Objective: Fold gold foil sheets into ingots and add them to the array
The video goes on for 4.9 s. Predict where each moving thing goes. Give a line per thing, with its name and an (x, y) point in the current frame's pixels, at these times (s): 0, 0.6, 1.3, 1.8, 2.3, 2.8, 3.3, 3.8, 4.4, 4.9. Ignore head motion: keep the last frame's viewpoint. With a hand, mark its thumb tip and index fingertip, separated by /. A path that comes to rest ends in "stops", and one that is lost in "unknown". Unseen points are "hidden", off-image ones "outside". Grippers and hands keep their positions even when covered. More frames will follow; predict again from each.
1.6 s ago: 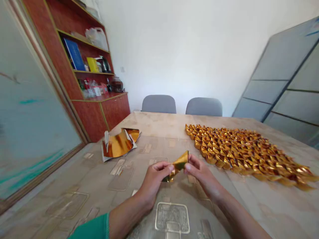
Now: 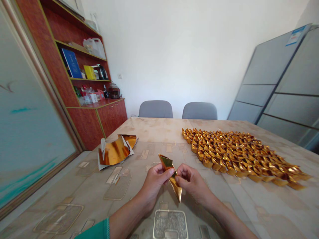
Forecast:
folded gold foil ingot: (171, 177) (169, 178) (172, 175) (171, 173) (172, 176) (173, 179) (172, 178) (172, 179) (170, 177) (169, 170)
left hand: (175, 170)/(174, 170) (173, 167)/(169, 171) (171, 164)/(172, 169) (169, 168)/(167, 165) (172, 172)/(170, 166) (174, 176)/(171, 169) (173, 177)/(170, 168) (171, 177)/(170, 167) (172, 176)/(167, 168) (173, 175)/(169, 167)
right hand: (173, 177)/(179, 180) (173, 177)/(177, 185) (175, 174)/(179, 182) (177, 181)/(174, 165) (178, 183)/(171, 182) (180, 185)/(173, 188) (180, 183)/(171, 184) (178, 185)/(171, 182) (176, 188)/(168, 188) (174, 181)/(175, 185)

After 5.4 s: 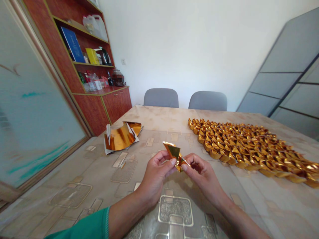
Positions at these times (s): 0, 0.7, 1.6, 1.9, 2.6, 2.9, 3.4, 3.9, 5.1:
folded gold foil ingot: (176, 156) (177, 163) (176, 160) (178, 157) stops
right hand: (184, 164)/(186, 170) (185, 178)/(180, 174) (181, 173)/(181, 171) (185, 164)/(187, 170) (187, 159)/(187, 167) (188, 158)/(188, 168) (183, 162)/(186, 168) (181, 164)/(184, 170) (182, 166)/(186, 173)

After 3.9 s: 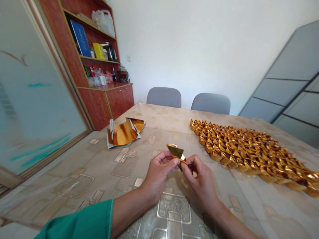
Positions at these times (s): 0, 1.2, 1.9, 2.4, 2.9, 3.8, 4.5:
folded gold foil ingot: (178, 156) (178, 156) (178, 159) (178, 160) (180, 164) stops
left hand: (181, 159)/(179, 156) (180, 159)/(177, 153) (181, 162)/(177, 156) (178, 163)/(176, 152) (182, 168)/(175, 157) (180, 159)/(176, 163) (181, 161)/(175, 164)
right hand: (182, 164)/(185, 170) (184, 165)/(187, 172) (188, 159)/(189, 172) (190, 161)/(185, 166) (183, 167)/(183, 168) (182, 164)/(188, 171) (184, 173)/(184, 174)

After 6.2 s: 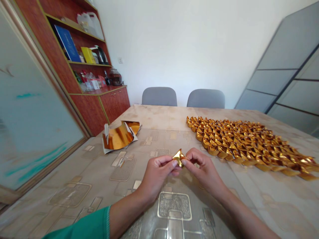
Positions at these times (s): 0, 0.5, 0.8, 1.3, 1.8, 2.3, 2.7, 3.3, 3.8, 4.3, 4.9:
folded gold foil ingot: (179, 158) (180, 159) (180, 159) (179, 159) (179, 159) (178, 159) (178, 161) (178, 159) (179, 162) stops
left hand: (181, 162)/(182, 163) (181, 162)/(182, 163) (181, 163)/(178, 163) (179, 162)/(175, 160) (179, 161)/(175, 161) (179, 161)/(176, 163) (180, 163)/(175, 163) (177, 160)/(173, 159) (181, 162)/(176, 163) stops
right hand: (183, 160)/(187, 168) (181, 162)/(186, 170) (181, 162)/(186, 161) (183, 163)/(187, 160) (181, 163)/(187, 168) (183, 159)/(188, 169) (179, 163)/(186, 170) (183, 162)/(187, 171) (184, 160)/(186, 172) (182, 162)/(185, 173) (181, 160)/(185, 170)

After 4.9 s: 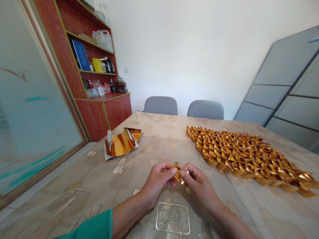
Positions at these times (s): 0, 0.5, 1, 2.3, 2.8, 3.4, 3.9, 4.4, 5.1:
folded gold foil ingot: (179, 173) (180, 168) (181, 165) (183, 172) (187, 190) (187, 192) (184, 189) (186, 192) (181, 182)
left hand: (179, 167)/(177, 172) (179, 168)/(175, 169) (180, 169)/(175, 170) (179, 169)/(176, 172) (182, 183)/(182, 185) (183, 184)/(179, 188) (182, 181)/(183, 186) (182, 181)/(184, 183) (180, 178)/(178, 173)
right hand: (181, 170)/(185, 180) (184, 166)/(186, 178) (186, 165)/(187, 177) (193, 164)/(183, 176) (192, 182)/(189, 189) (190, 181)/(189, 187) (191, 173)/(187, 187) (189, 179)/(187, 187) (186, 176)/(184, 178)

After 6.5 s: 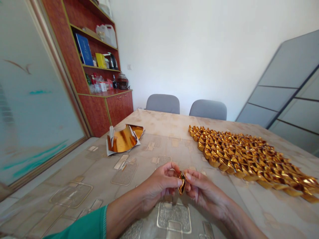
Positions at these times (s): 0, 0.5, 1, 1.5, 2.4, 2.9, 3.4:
folded gold foil ingot: (181, 183) (179, 183) (179, 185) (183, 168) (184, 180) (185, 187) (183, 184)
left hand: (185, 185)/(180, 174) (182, 179)/(177, 174) (182, 185)/(178, 177) (184, 180)/(180, 167) (183, 177)/(179, 168) (185, 181)/(184, 171) unknown
right hand: (186, 177)/(184, 179) (184, 178)/(180, 178) (183, 178)/(181, 178) (192, 168)/(191, 170) (189, 176)/(188, 179) (190, 178)/(191, 186) (190, 178)/(188, 181)

